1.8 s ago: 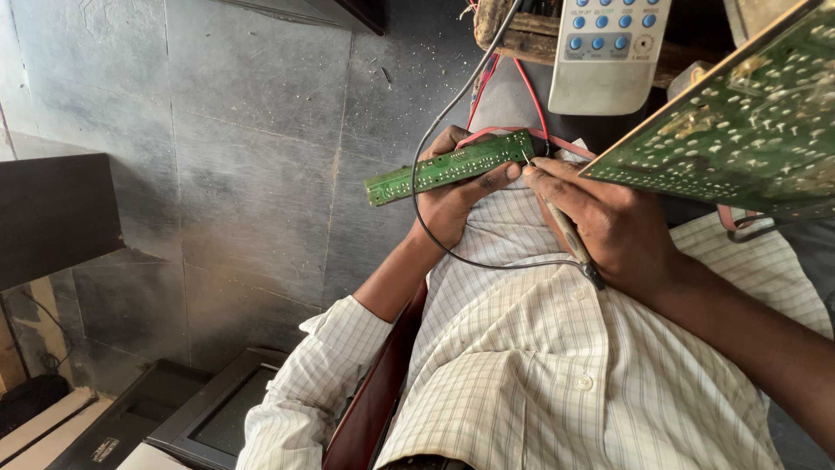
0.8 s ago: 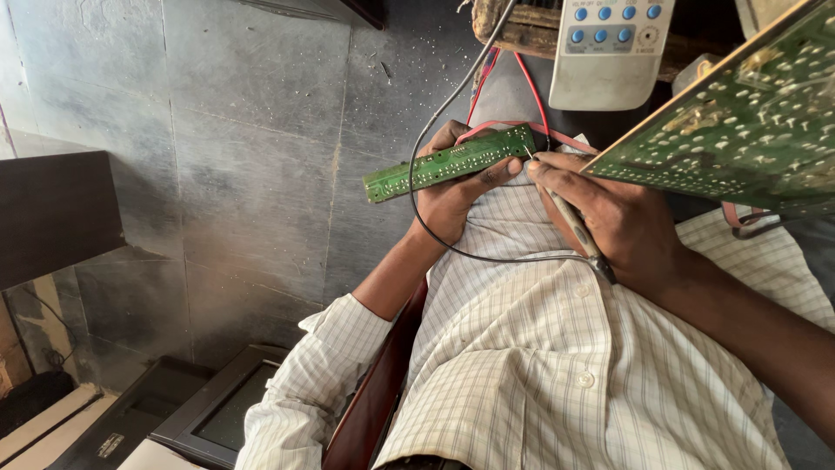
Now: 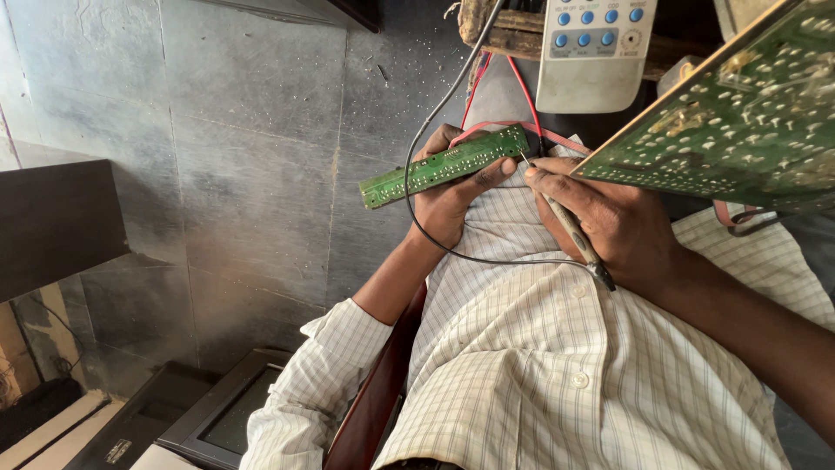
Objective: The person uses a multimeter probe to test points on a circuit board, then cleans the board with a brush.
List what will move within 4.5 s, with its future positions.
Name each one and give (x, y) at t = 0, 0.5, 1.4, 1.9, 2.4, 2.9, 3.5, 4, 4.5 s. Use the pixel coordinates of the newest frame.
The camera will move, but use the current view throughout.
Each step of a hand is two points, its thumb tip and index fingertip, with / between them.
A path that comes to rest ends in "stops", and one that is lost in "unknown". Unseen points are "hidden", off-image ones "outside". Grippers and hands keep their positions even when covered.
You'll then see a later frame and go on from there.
pen-like probe with black lead: (573, 230) (572, 228) (577, 224) (583, 220) (580, 221) (589, 215) stops

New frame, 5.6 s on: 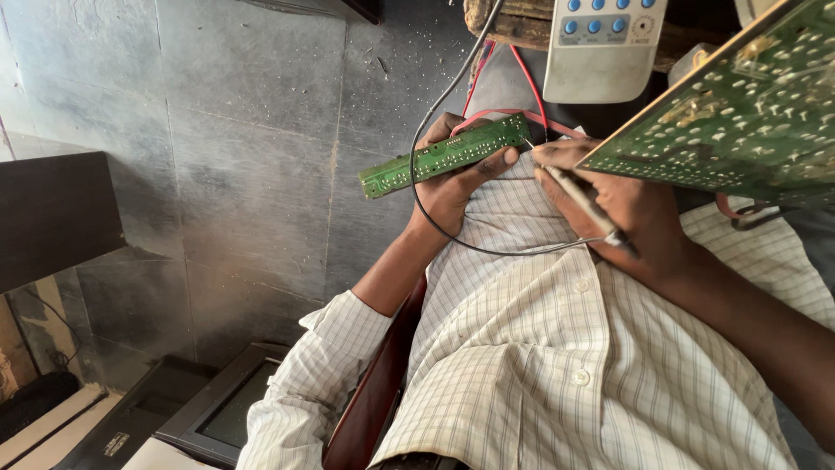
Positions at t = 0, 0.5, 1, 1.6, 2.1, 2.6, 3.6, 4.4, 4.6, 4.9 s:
narrow green circuit board: (445, 155) (447, 158) (447, 158) (445, 156) (447, 156) (437, 179) (553, 277) (561, 290) (564, 292) (579, 314)
pen-like probe with black lead: (583, 202) (584, 202) (589, 212) (576, 207) (588, 202) (556, 258) (637, 275) stops
blue toothbrush: hidden hidden hidden hidden hidden outside (823, 376) (721, 342) (742, 339) (752, 325)
left hand: (512, 155)/(490, 140) (517, 159)/(491, 145) (515, 158)/(492, 145) (514, 158)/(494, 142) (514, 158)/(492, 140) (510, 199)/(492, 164) (646, 308)/(658, 232) (692, 312)/(683, 230) (700, 302)/(688, 239) (730, 324)/(726, 262)
right hand: (546, 183)/(542, 152) (540, 176)/(545, 148) (546, 192)/(542, 164) (550, 182)/(539, 152) (542, 180)/(547, 156) (672, 340)/(613, 294) (800, 383)/(795, 347) (709, 341)/(691, 316) (723, 344)/(699, 335) (724, 328)/(696, 314)

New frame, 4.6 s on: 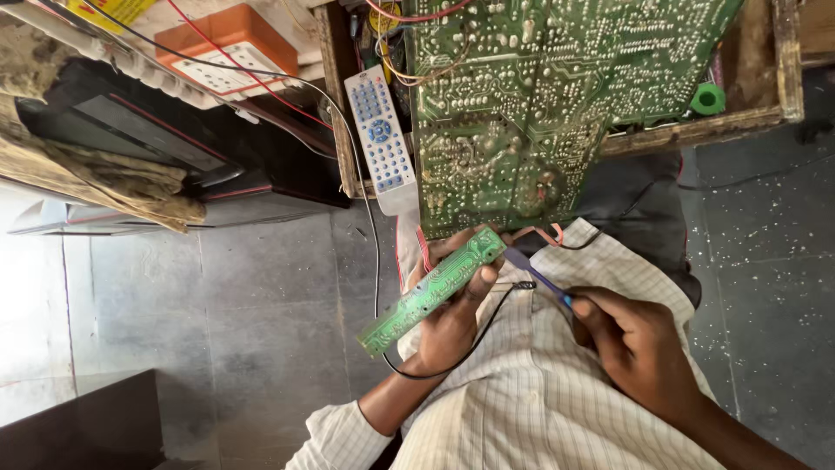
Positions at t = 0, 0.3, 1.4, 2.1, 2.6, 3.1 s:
narrow green circuit board: (432, 292) (436, 298) (442, 279) stops
blue toothbrush: (555, 290) (540, 276) outside (747, 65) (766, 74) (768, 69)
right hand: (582, 309)/(577, 313) (564, 294)/(556, 296) (817, 167)/(829, 133) (759, 90)/(746, 69) (765, 98)/(761, 80) (770, 95)/(766, 78)

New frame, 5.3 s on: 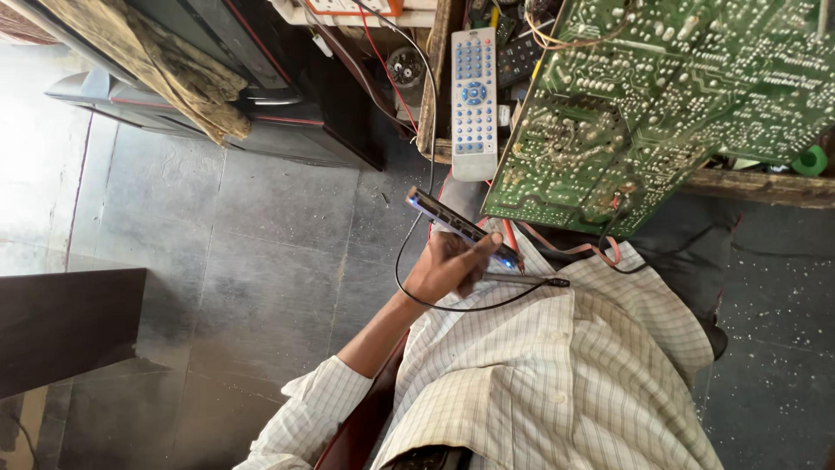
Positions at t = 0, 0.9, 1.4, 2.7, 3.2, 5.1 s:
narrow green circuit board: (463, 227) (459, 242) (442, 237) (435, 226) stops
pen-like probe with black lead: (519, 278) (507, 272) (530, 292) hidden hidden hidden
left hand: (494, 240)/(477, 270) (478, 262)/(465, 263) (498, 302)/(519, 289) (236, 40)/(269, 37) outside (399, 45)/(376, 6)

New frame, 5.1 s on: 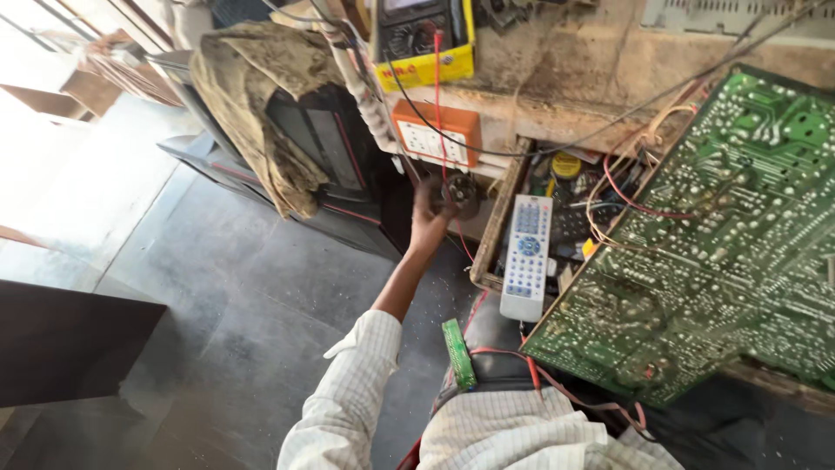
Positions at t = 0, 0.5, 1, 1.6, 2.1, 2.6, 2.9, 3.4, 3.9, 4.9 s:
narrow green circuit board: (458, 354) (458, 354) (458, 354) (458, 354) (468, 370) (454, 357) (447, 343) (426, 344) (435, 339) (453, 342)
red multimeter probe: (532, 372) (470, 311) (398, 322) outside outside outside outside (558, 468) (546, 447) (529, 445)
left hand: (460, 194)/(449, 162) (423, 276)/(436, 286) (307, 296)/(330, 308) (358, 368)/(374, 404) (473, 377)/(466, 363) (451, 356)/(434, 336) (450, 359)/(446, 330) (409, 323)/(439, 335) (417, 321)/(452, 334) (433, 319)/(473, 338)

